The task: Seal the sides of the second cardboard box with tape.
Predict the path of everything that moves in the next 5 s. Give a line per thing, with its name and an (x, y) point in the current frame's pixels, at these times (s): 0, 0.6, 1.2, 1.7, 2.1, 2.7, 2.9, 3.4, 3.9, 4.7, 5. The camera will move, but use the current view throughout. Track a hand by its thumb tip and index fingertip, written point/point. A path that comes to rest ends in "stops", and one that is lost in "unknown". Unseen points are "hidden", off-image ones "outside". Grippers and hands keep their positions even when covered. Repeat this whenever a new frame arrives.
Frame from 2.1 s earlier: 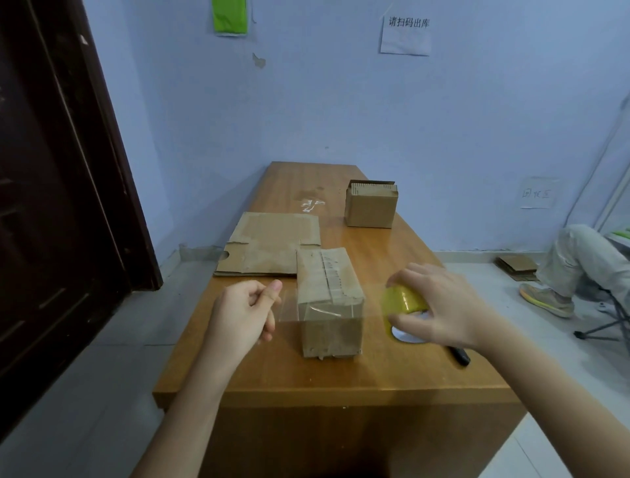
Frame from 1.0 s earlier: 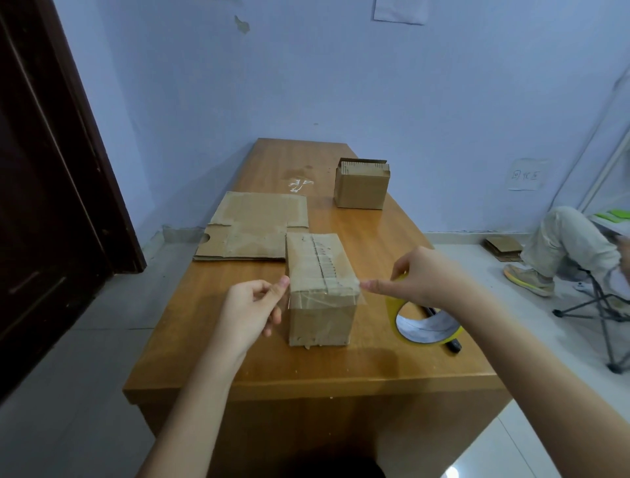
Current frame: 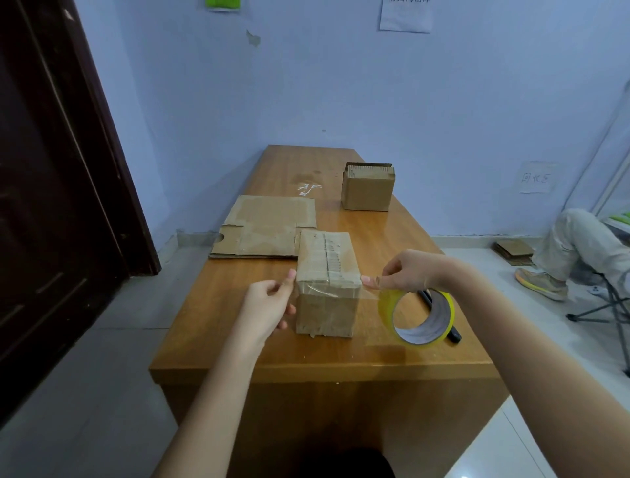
yellow tape roll: (416, 311) (414, 310) (406, 308) (406, 308) (404, 310) (391, 312) (393, 315) (419, 307) (414, 315) (391, 306) (391, 306)
left hand: (294, 269)/(292, 282) (316, 299)/(294, 272) (317, 306)/(272, 265) (330, 280)/(326, 243) (336, 284)/(339, 246) (342, 278)/(341, 242) (339, 275)/(340, 243) (337, 281)/(339, 246) (345, 285)/(343, 242) (342, 279)/(346, 241) (345, 280)/(347, 240)
right hand: (357, 278)/(395, 289) (353, 274)/(389, 286) (348, 273)/(381, 285) (349, 271)/(386, 281) (345, 271)/(377, 289) (376, 270)/(412, 288) (383, 268)/(415, 295) (397, 262)/(425, 277) (381, 269)/(408, 286) (340, 282)/(348, 264) (334, 282)/(347, 283)

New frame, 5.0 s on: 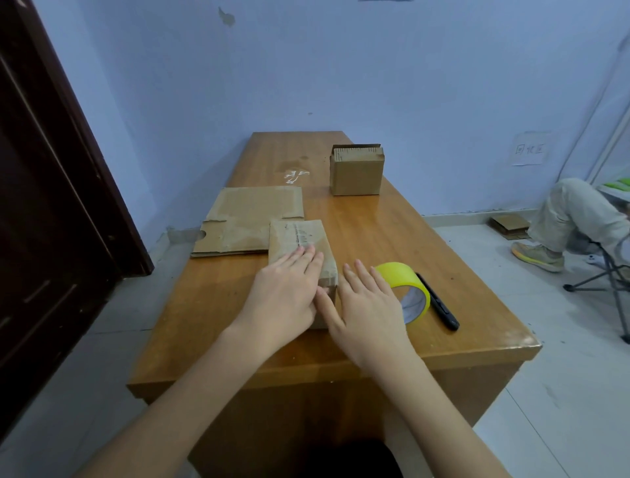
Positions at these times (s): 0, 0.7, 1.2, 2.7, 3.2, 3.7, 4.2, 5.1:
black utility knife: (438, 304) (438, 304) (424, 291) (378, 303) (418, 334) (476, 260) (452, 289) (447, 292)
left hand: (331, 274)/(331, 231) (337, 275)/(332, 230) (345, 272)/(326, 242) (333, 273)/(339, 232) (330, 276)/(334, 235) (337, 283)/(333, 238) (338, 281)/(334, 237) (340, 273)/(334, 237)
right hand: (317, 279)/(335, 276) (322, 298)/(332, 258) (421, 291)/(437, 291) (351, 356)/(361, 349) (402, 319)/(382, 317) (456, 262)/(465, 264) (451, 295)/(458, 294) (337, 284)/(346, 294)

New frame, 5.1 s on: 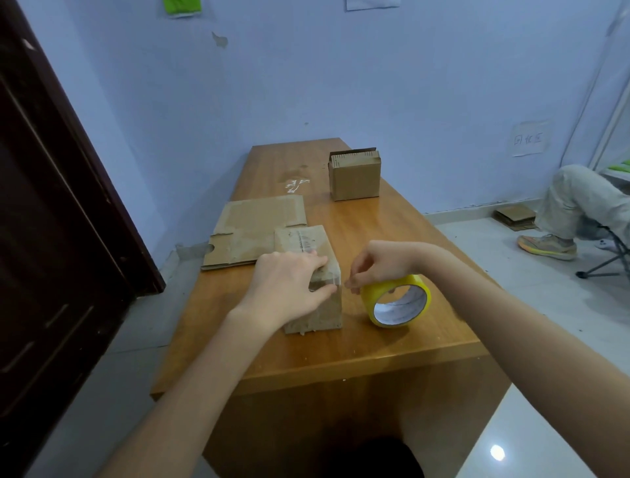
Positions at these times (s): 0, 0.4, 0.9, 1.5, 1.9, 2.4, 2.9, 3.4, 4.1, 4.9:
yellow tape roll: (396, 297) (408, 313) (421, 297) stops
left hand: (343, 274)/(335, 240) (344, 271)/(336, 240) (344, 272)/(336, 239) (327, 289)/(329, 247) (277, 298)/(294, 276) (290, 291)/(292, 274) (289, 287)/(294, 276) (295, 297)/(285, 262) (305, 287)/(303, 264) (297, 286)/(300, 266)
right hand: (342, 285)/(351, 294) (359, 284)/(371, 293) (387, 261)/(391, 265) (358, 285)/(358, 247) (348, 285)/(322, 265) (337, 286)/(323, 266) (333, 279)/(325, 271) (325, 290)/(327, 272) (313, 289)/(327, 276) (333, 280)/(328, 274)

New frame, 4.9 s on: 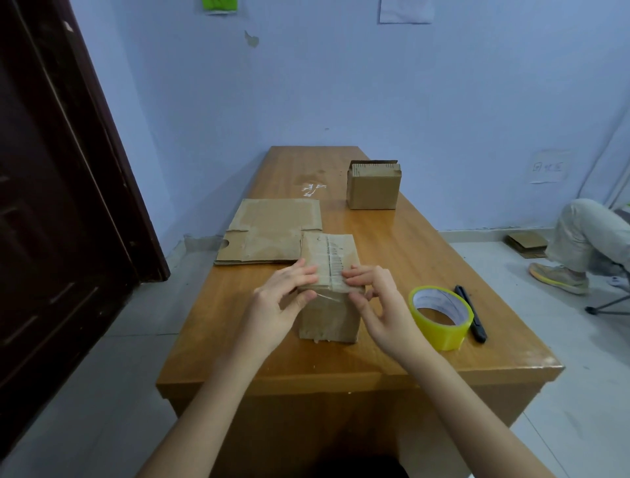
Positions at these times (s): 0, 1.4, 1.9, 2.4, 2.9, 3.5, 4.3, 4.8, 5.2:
small taped cardboard box: (329, 287) (329, 287) (335, 288) (333, 301) (345, 298) (347, 293) stops
yellow tape roll: (439, 317) (439, 317) (439, 317) (439, 317) (439, 317) (439, 317) (448, 318) (457, 318) (459, 312)
left hand: (313, 293)/(318, 272) (317, 278)/(320, 281) (354, 272)/(325, 266) (312, 270)/(304, 262) (323, 236)/(332, 240) (328, 221)/(330, 212) (383, 285)/(392, 234) (412, 290)/(418, 275) (409, 280)/(419, 268)
right hand: (351, 290)/(345, 283) (349, 233)/(344, 257) (321, 240)/(310, 234) (354, 259)/(378, 262) (354, 266)/(390, 291) (390, 248)/(411, 269) (436, 357)/(436, 269) (450, 369)/(437, 260) (449, 361)/(443, 251)

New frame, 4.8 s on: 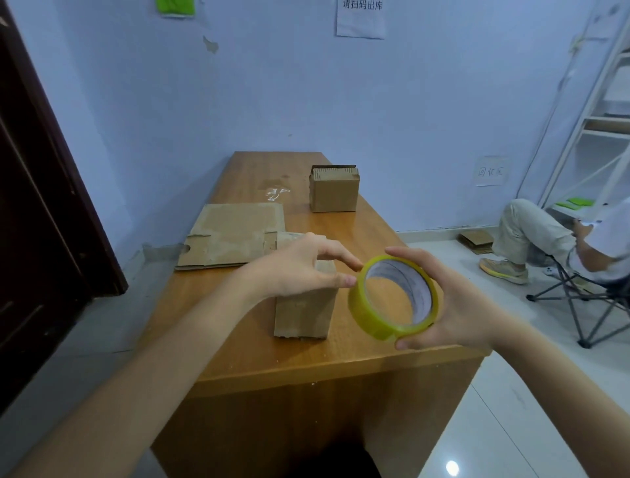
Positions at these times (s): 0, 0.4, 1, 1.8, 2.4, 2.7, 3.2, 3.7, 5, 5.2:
yellow tape roll: (394, 298) (394, 293) (396, 263) (391, 265) (359, 269) (370, 274) (391, 292) (388, 294) (365, 312) (361, 314)
left hand: (361, 279)/(367, 266) (358, 270)/(365, 259) (346, 234)/(349, 240) (301, 242)/(307, 258) (291, 226)/(275, 245) (274, 240)/(261, 258) (256, 254)/(246, 272) (259, 251)/(249, 270) (247, 291)/(250, 288) (268, 281)/(260, 259)
right hand: (395, 347)/(382, 251) (392, 339)/(386, 243) (393, 290)/(405, 215) (381, 266)/(398, 247) (384, 244)/(387, 267) (376, 244)/(395, 272) (345, 259)/(391, 274) (337, 267)/(385, 277) (317, 274)/(359, 298) (313, 273)/(354, 299)

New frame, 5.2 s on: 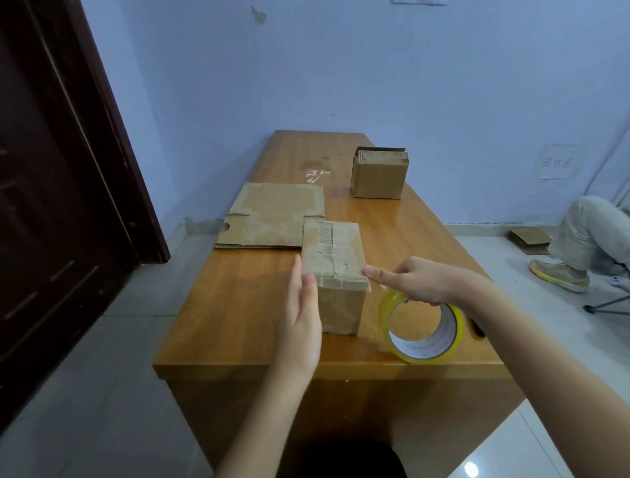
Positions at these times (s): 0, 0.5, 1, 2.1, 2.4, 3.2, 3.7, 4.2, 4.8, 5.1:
yellow tape roll: (421, 323) (419, 328) (424, 324) (422, 321) (422, 308) (442, 309) (470, 309) (451, 314) stops
left hand: (311, 271)/(302, 245) (317, 299)/(291, 262) (308, 274)/(272, 226) (348, 301)/(355, 262) (349, 299)/(351, 259) (357, 290)/(360, 257) (370, 278)/(378, 237) (376, 282)/(375, 239) (373, 279)/(378, 235) (371, 278)/(379, 234)
right hand: (359, 265)/(402, 299) (359, 267)/(393, 304) (358, 269)/(389, 297) (359, 263)/(392, 291) (396, 258)/(433, 280) (416, 262)/(445, 273) (410, 247)/(447, 282) (429, 228)/(419, 241) (361, 306)/(361, 260) (354, 307)/(363, 260)

